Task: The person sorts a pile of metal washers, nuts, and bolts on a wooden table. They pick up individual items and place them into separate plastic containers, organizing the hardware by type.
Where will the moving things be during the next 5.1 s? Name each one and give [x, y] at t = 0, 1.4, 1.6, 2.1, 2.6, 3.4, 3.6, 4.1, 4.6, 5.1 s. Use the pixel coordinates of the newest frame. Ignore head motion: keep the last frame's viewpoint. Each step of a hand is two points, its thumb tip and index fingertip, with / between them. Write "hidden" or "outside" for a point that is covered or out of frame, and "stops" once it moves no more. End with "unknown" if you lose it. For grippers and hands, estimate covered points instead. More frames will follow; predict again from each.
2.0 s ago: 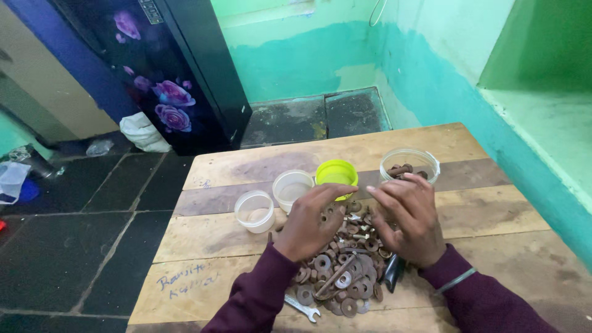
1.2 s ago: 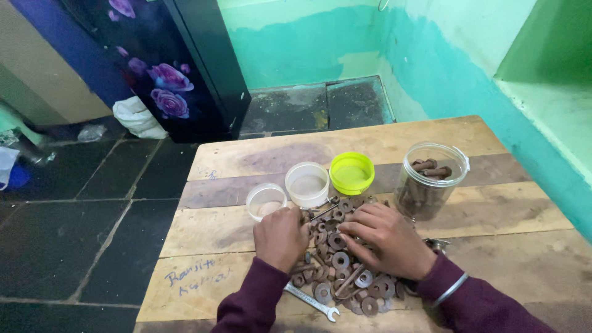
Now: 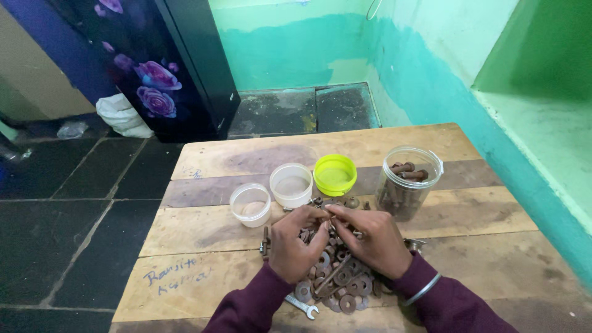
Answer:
rusty bolt: [326, 218] [413, 168] [413, 170] [406, 169] hidden hidden hidden hidden hidden hidden
rusty bolt: hidden [284, 222] [284, 222] [284, 222] hidden hidden hidden [318, 206] [340, 205] [395, 173]
left hand: [326, 223]/[324, 214] [387, 200]/[413, 170] [389, 199]/[410, 171] [379, 197]/[397, 169] [323, 207]/[330, 193] [281, 218]/[281, 216] [285, 217]/[284, 212] [322, 214]/[318, 208] [335, 214]/[338, 205] [368, 199]/[390, 169]
right hand: [336, 224]/[328, 205] [425, 170]/[417, 164] [428, 169]/[420, 164] [417, 171]/[411, 165] [384, 187]/[382, 175] [329, 239]/[320, 220] [327, 239]/[318, 221] [332, 224]/[326, 202] [348, 213]/[342, 195] [403, 177]/[393, 159]

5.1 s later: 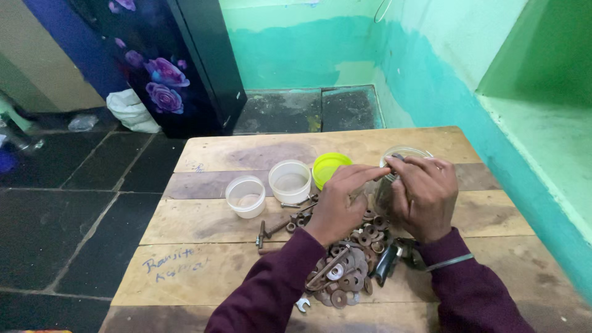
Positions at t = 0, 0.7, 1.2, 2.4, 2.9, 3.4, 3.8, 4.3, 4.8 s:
rusty bolt: [389, 171] [404, 172] [399, 171] hidden hidden hidden hidden hidden hidden
rusty bolt: [277, 228] [277, 228] [277, 228] hidden hidden [301, 212] [320, 209] [357, 183] [407, 168]
left hand: [362, 197]/[385, 167] [374, 201]/[403, 175] [372, 200]/[397, 173] [282, 219]/[276, 215] [286, 220]/[284, 212] [306, 220]/[302, 210] [318, 218]/[314, 206] [345, 190]/[352, 181] [389, 193]/[401, 163]
right hand: [398, 176]/[389, 158] [415, 168]/[409, 167] [406, 176]/[401, 167] [328, 220]/[339, 224] [329, 224]/[337, 224] [321, 233]/[322, 204] [333, 217]/[330, 202] [362, 190]/[361, 171] [407, 173]/[410, 156]

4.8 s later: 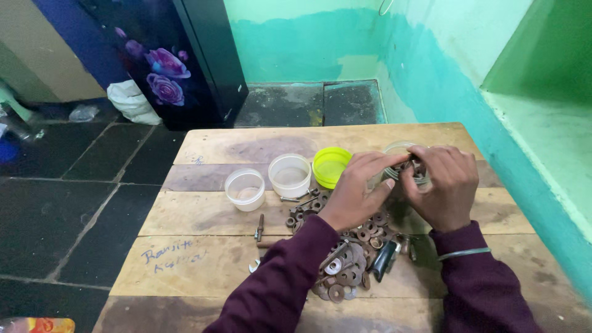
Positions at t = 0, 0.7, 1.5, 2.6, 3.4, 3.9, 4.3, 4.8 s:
rusty bolt: hidden hidden hidden [275, 236] [290, 217] [314, 206] [344, 184] [391, 158]
left hand: [390, 186]/[402, 155] [388, 192]/[401, 162] [366, 196]/[378, 168] [276, 244]/[278, 236] [303, 227]/[297, 217] [321, 216]/[315, 205] [336, 192]/[338, 178] [376, 155]/[380, 144]
right hand: [409, 166]/[412, 149] [418, 167]/[423, 166] [399, 162]/[402, 165] [327, 213]/[337, 215] [320, 226]/[317, 204] [322, 221]/[318, 195] [357, 193]/[354, 171] [400, 164]/[403, 154]

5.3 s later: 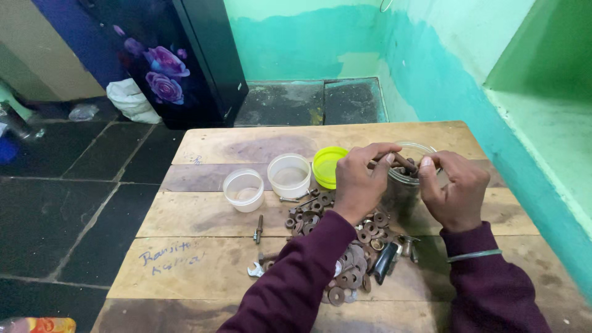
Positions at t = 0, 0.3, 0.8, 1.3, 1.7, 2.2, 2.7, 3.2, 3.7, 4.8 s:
rusty bolt: [276, 253] [276, 253] [276, 253] [276, 253] [276, 253] [276, 253] [280, 243] [286, 230] [307, 223] [395, 159]
left hand: [389, 156]/[396, 147] [393, 160]/[400, 153] [392, 167]/[395, 152] [392, 172]/[402, 158] [362, 179]/[371, 159] [297, 232]/[297, 225] [282, 256]/[280, 249] [291, 244]/[288, 238] [303, 221]/[304, 214] [377, 168]/[382, 155]
right hand: [426, 159]/[428, 162] [421, 153]/[427, 175] [418, 153]/[416, 170] [414, 155]/[413, 170] [393, 165]/[398, 166] [351, 198]/[363, 204] [313, 247]/[316, 237] [305, 263]/[311, 240] [312, 247]/[315, 226] [405, 167]/[410, 151]

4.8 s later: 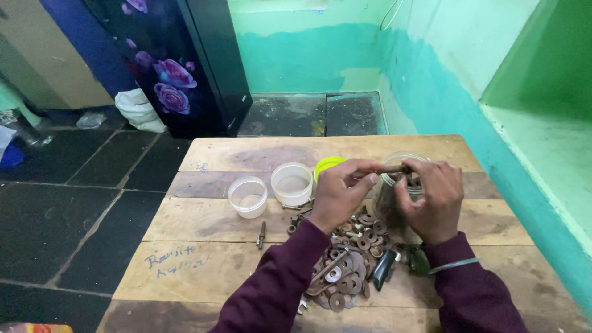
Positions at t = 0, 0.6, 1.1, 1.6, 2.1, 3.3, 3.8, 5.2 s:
rusty bolt: [392, 169] [406, 173] [406, 174] hidden hidden hidden hidden hidden
rusty nut: hidden hidden hidden hidden hidden [311, 238] [312, 234] [302, 196]
left hand: [375, 178]/[380, 165] [394, 187]/[399, 166] [387, 186]/[394, 172] [333, 192]/[336, 177] [295, 199]/[297, 191] [305, 245]/[303, 226] [305, 244]/[306, 225] [294, 205]/[295, 191]
right hand: [402, 178]/[407, 162] [417, 174]/[422, 172] [411, 175]/[414, 174] [395, 182]/[393, 172] [337, 221]/[334, 203] [319, 241]/[320, 226] [313, 240]/[316, 229] [309, 220]/[302, 185]

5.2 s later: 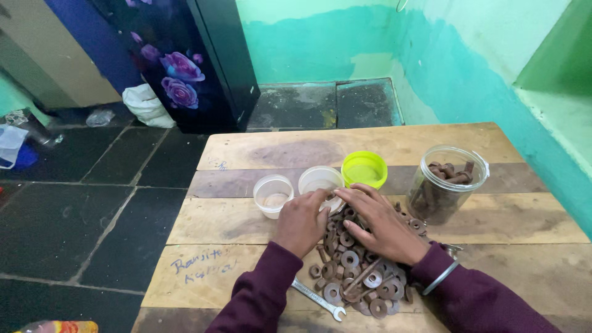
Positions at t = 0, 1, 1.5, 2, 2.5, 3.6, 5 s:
rusty nut: hidden [343, 235] [343, 215] [318, 196] [318, 196] [321, 198] hidden
rusty nut: hidden hidden hidden hidden hidden [332, 220] [318, 201]
left hand: [329, 208]/[328, 194] [339, 238]/[337, 232] [336, 215]/[335, 209] [314, 200]/[312, 191] [314, 203]/[313, 191] [329, 223]/[326, 221] [316, 203]/[314, 185]
right hand: [346, 224]/[337, 187] [350, 244]/[347, 230] [348, 225]/[346, 211] [328, 235]/[322, 195] [337, 227]/[329, 210] [344, 229]/[337, 217] [350, 245]/[322, 206]

